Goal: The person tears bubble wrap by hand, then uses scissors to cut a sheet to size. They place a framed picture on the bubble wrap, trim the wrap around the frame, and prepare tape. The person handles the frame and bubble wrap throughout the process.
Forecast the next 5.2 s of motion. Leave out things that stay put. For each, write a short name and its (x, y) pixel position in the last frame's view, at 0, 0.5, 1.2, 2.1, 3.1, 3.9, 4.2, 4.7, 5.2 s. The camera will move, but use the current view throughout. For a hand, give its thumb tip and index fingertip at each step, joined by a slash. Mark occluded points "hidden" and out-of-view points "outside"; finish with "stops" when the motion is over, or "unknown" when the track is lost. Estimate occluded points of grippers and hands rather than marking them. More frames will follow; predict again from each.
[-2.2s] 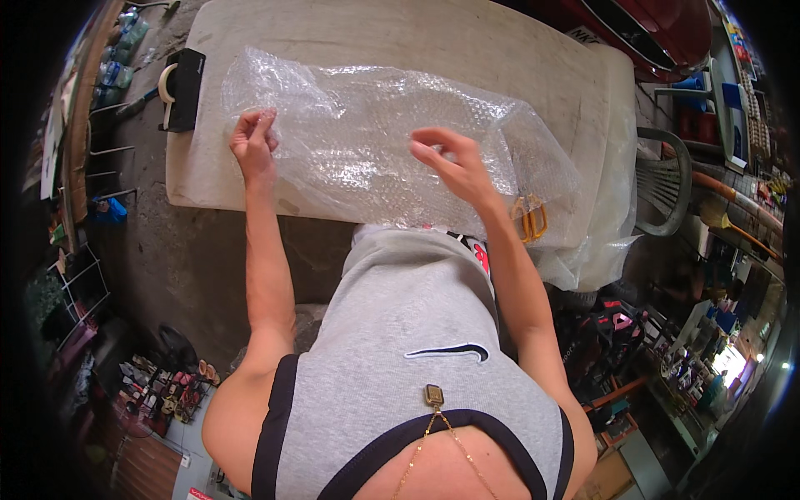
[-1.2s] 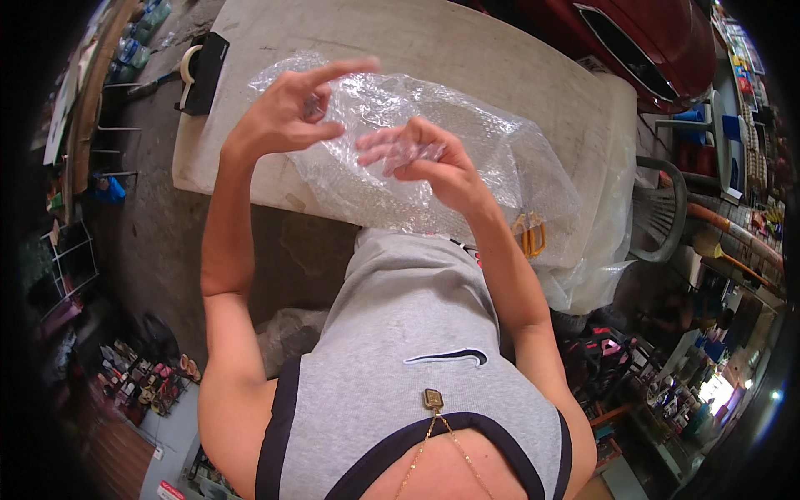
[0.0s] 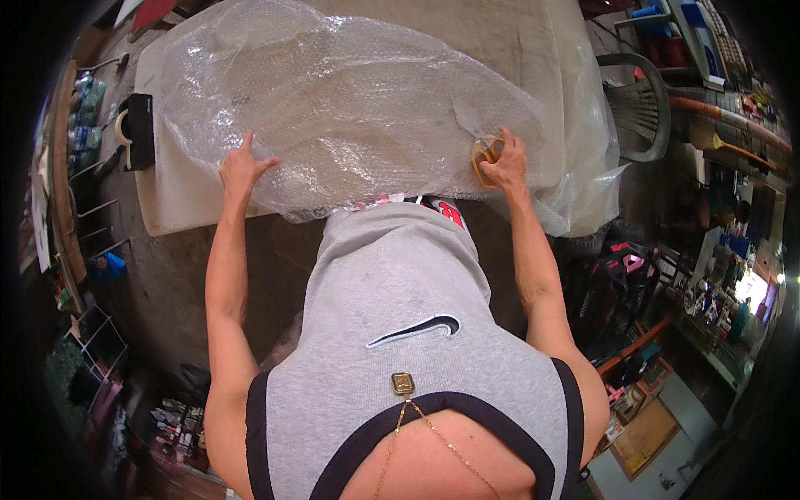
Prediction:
clear bubble wrap sheet: (344, 112) (381, 117) (412, 116) (411, 101) (356, 87) (308, 96) (315, 106) (305, 112) (300, 119)
yellow-handled scissors: (482, 150) (532, 142) (553, 98) (555, 19) (427, 144) (423, 136) (429, 134) (410, 135) (421, 133)
left hand: (274, 159)/(250, 130) (268, 157)/(235, 149) (332, 186)/(299, 165) (334, 186)/(303, 164) (236, 144)/(227, 151) (179, 213)/(183, 221) (177, 212)/(177, 220) (226, 157)/(196, 147) (200, 171)/(180, 166)
right hand: (489, 160)/(502, 129) (528, 142)/(532, 106) (551, 85)/(526, 80) (562, 12)/(539, 3) (434, 158)/(435, 136) (427, 150)/(434, 134) (431, 146)/(441, 131) (416, 147)/(427, 126) (426, 145)/(440, 126)

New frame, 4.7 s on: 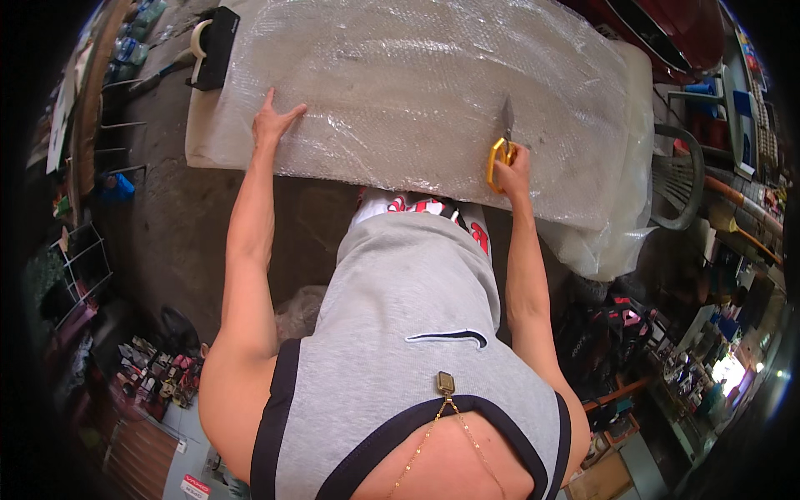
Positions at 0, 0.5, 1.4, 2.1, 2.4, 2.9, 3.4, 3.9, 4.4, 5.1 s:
clear bubble wrap sheet: (419, 94) (409, 97) (367, 74) stops
yellow-handled scissors: (504, 150) (515, 151) (255, 104) (237, 122) (220, 139) (235, 148) (241, 150) (232, 153) (219, 146) (220, 136)
black tape dispenser: (214, 49) (214, 49) (214, 49) (216, 47) (217, 46) (218, 47) (213, 40) (251, 27) (254, 34) (254, 34)
left hand: (304, 108)/(271, 87) (267, 114)/(243, 102) (250, 123)/(250, 114) (234, 80)/(207, 70) (234, 79)/(206, 69) (231, 75)/(208, 73) (222, 63)/(201, 66) (252, 64)/(232, 59) (180, 100)/(173, 83) (206, 257)/(199, 246)
right hand: (496, 161)/(509, 146) (503, 162)/(519, 149) (259, 121)/(259, 103) (240, 137)/(249, 114) (225, 155)/(235, 130) (235, 163)/(247, 143) (239, 166)/(246, 146) (232, 169)/(244, 150) (221, 160)/(237, 137) (208, 177)/(213, 153)

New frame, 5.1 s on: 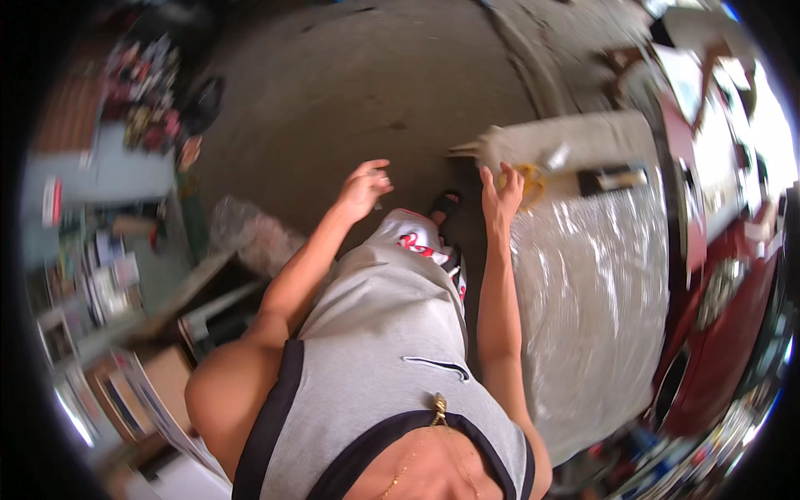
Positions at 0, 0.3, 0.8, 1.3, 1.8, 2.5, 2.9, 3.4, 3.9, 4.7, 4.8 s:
left hand: (384, 183)/(387, 161) (401, 169)/(401, 170) (229, 125)/(214, 107) (160, 115)/(152, 108) (139, 128)/(134, 129) (114, 237)/(121, 238) (118, 272)/(128, 273) (159, 265)/(165, 277) (162, 276)/(167, 280) (118, 284)/(122, 283) (118, 284)/(121, 283)
right hand: (490, 173)/(511, 168) (426, 139)/(380, 136) (222, 98)/(205, 117) (157, 97)/(156, 129) (130, 123)/(127, 156) (165, 160)/(169, 158) (143, 206)/(145, 203) (134, 254)/(137, 250) (140, 210)/(143, 206) (115, 222)/(118, 217) (118, 221)/(120, 214)

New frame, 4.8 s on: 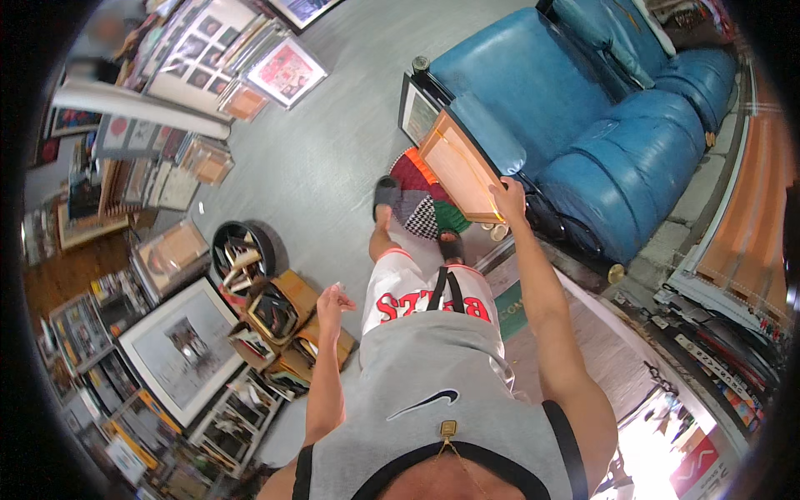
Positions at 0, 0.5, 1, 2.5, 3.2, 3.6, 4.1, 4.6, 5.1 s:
black-framed red picture: (460, 165) (451, 175) (428, 200) (395, 221) (419, 221) (431, 210) (431, 212) (395, 208) (442, 205)
large black-framed colourful painting: (416, 112) (416, 112) (416, 112) (409, 160) (403, 149) (415, 142) (420, 143) (437, 133) (570, 229)
left hand: (335, 285)/(344, 289) (306, 171)/(312, 174) (400, 205)/(388, 215) (416, 211)/(407, 204) (426, 213)/(418, 219) (425, 210)/(407, 216) (420, 203)/(410, 218) (406, 213)/(399, 212) (428, 186)/(419, 196)
right hand: (489, 187)/(501, 179) (481, 195)/(493, 188) (430, 222)/(445, 211) (418, 195)/(437, 186) (423, 198)/(437, 167) (440, 188)/(450, 173) (446, 190)/(457, 182) (480, 281)/(504, 265) (494, 469)/(525, 463)

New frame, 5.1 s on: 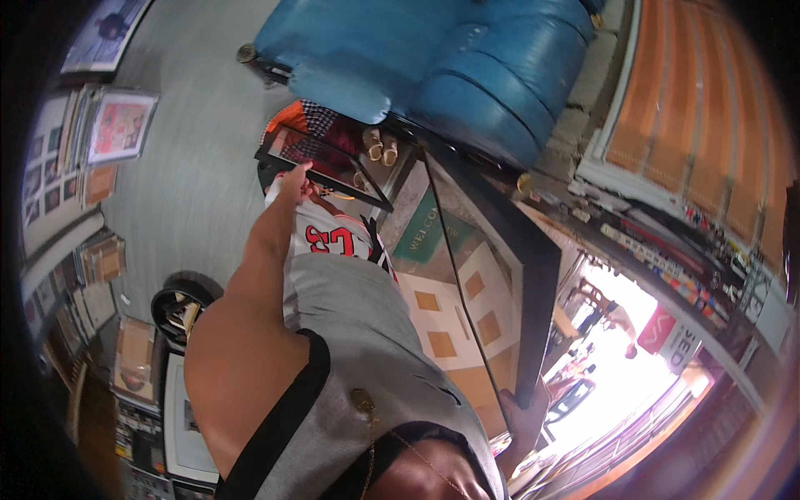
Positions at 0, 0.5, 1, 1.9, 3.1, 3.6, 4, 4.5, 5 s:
black-framed red picture: (328, 162) (338, 143) (350, 139) hidden hidden hidden hidden hidden hidden
large black-framed colourful painting: (494, 281) (429, 332) (349, 322) (412, 309) (511, 335) (551, 352) (560, 369) (569, 390) (557, 398)
left hand: (309, 162)/(305, 176) (326, 119)/(321, 131) (331, 98)/(324, 111) (502, 222)/(490, 217) (509, 280)/(511, 272) (560, 284)/(558, 280) (561, 332)/(558, 328) (576, 382)/(569, 381) (569, 379)/(568, 378)
right hand: (499, 393)/(518, 378) (424, 408)/(434, 397) (330, 379)/(332, 377) (380, 323)/(375, 325) (522, 342)/(511, 346) (556, 359)/(550, 361) (563, 377)/(558, 378) (563, 402)/(562, 405) (549, 408)/(552, 410)

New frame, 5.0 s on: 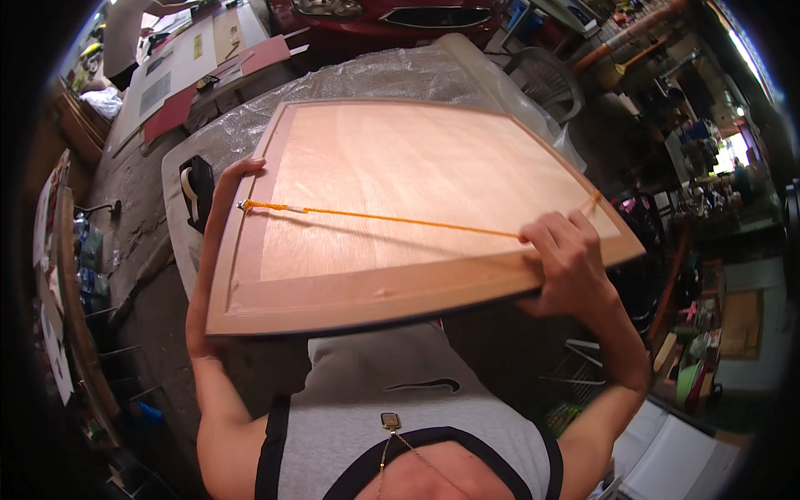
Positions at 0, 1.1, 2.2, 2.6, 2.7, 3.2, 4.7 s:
large black-framed colourful painting: (406, 206) (374, 139) (370, 140) (371, 142) (369, 141) (364, 136) (358, 151)
left hand: (255, 164)/(260, 165) (283, 189)/(277, 199) (292, 191)/(276, 201) (290, 188)/(277, 206) (287, 188)/(275, 207) (270, 187)/(262, 205) (263, 193)/(253, 208)
right hand: (514, 291)/(526, 243) (426, 192)/(411, 179) (446, 117)/(459, 107) (438, 109)/(461, 108) (438, 107)/(461, 109) (444, 98)/(461, 112) (446, 116)/(448, 120)

